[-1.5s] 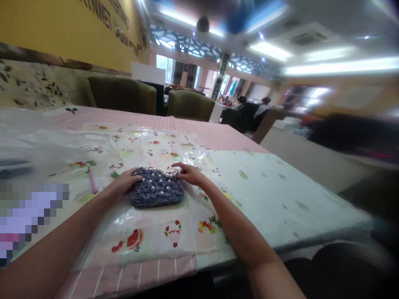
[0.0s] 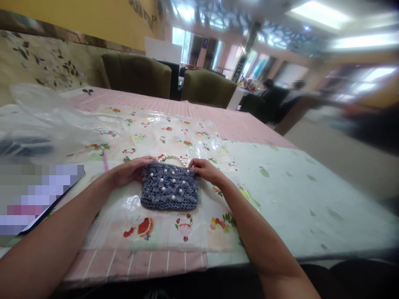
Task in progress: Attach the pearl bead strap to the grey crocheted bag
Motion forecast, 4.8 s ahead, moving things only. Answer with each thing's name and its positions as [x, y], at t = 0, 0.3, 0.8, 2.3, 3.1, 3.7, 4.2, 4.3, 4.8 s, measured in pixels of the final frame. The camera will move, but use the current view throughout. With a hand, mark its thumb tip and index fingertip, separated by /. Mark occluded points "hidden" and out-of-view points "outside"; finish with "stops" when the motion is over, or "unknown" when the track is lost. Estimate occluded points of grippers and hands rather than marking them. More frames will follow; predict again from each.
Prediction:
grey crocheted bag with pearl strap: [170, 187] [169, 190] [166, 187] [167, 188] [170, 186] [170, 187] [194, 170] [204, 164] [231, 147]
left hand: [155, 162]/[158, 164] [156, 157]/[151, 171] unknown
right hand: [191, 171]/[191, 170] [191, 170]/[192, 172] [192, 171]/[193, 172] [188, 205]/[186, 210] [186, 202]/[185, 187] [202, 186]/[200, 184] [216, 169]/[216, 160] [224, 161]/[225, 151] [249, 146]/[250, 140]

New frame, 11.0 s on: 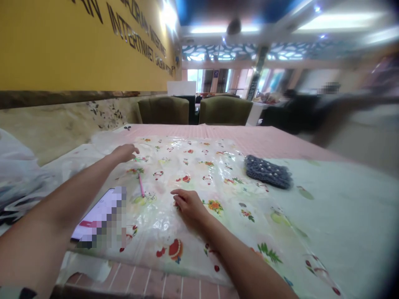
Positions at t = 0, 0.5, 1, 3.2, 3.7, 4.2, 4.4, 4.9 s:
grey crocheted bag with pearl strap: [267, 172] [267, 172] [267, 172] [267, 172] [267, 172] [267, 171] [265, 178] [258, 179]
right hand: [175, 198]/[169, 194] [174, 201]/[167, 197] [173, 202]/[167, 198] [183, 181]/[184, 185] [237, 177]/[239, 172] [244, 181]/[247, 178] [249, 179]/[250, 179] [284, 187]/[288, 182]

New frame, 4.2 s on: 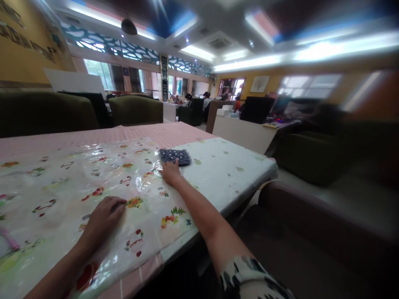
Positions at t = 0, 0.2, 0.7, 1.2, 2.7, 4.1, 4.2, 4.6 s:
grey crocheted bag with pearl strap: [175, 157] [173, 163] [172, 165] [157, 168] [157, 170] [160, 172] stops
left hand: [124, 205]/[126, 204] [123, 203]/[124, 199] [161, 170]/[158, 167] [147, 173]/[143, 164] [142, 160]/[143, 156] [148, 164]/[148, 165] stops
right hand: [159, 171]/[162, 167] [160, 168]/[163, 168] [186, 164]/[188, 160] [175, 167]/[171, 165] [173, 172]/[170, 172] [170, 158]/[168, 158] [169, 158]/[167, 161] [171, 160]/[169, 162]

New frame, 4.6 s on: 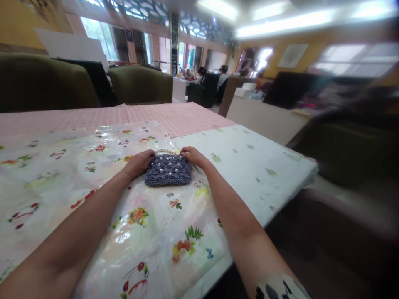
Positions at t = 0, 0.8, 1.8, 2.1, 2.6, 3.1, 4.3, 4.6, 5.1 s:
left hand: [154, 158]/[155, 158] [148, 154]/[151, 154] [153, 176]/[156, 152] [152, 176]/[154, 153] [158, 174]/[168, 175] [165, 177]/[170, 178] [150, 164]/[148, 156] [149, 164]/[150, 156] [150, 165]/[151, 161]
right hand: [182, 153]/[180, 156] [183, 154]/[184, 155] [186, 157]/[182, 152] [175, 184]/[180, 169] [172, 184]/[180, 169] [182, 174]/[180, 172] [180, 175]/[181, 173] [181, 175]/[181, 170] [187, 170]/[183, 165]

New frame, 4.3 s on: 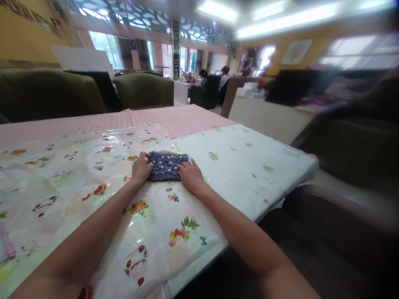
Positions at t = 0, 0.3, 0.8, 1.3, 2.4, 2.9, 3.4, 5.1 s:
grey crocheted bag with pearl strap: [166, 165] [167, 166] [169, 166] [168, 168] [170, 166] [169, 166] [168, 166] [191, 154]
left hand: [151, 163]/[150, 155] [151, 163]/[151, 155] [151, 163]/[152, 160] [150, 165]/[151, 162] [167, 172]/[171, 174] [167, 172]/[171, 174] [167, 171]/[172, 171] [181, 156]/[176, 148]
right hand: [179, 171]/[180, 171] [179, 171]/[179, 168] [184, 167]/[181, 163] [180, 170]/[183, 162] [179, 169]/[183, 160] [177, 169]/[181, 161] [175, 170]/[182, 158] [212, 156]/[206, 151]

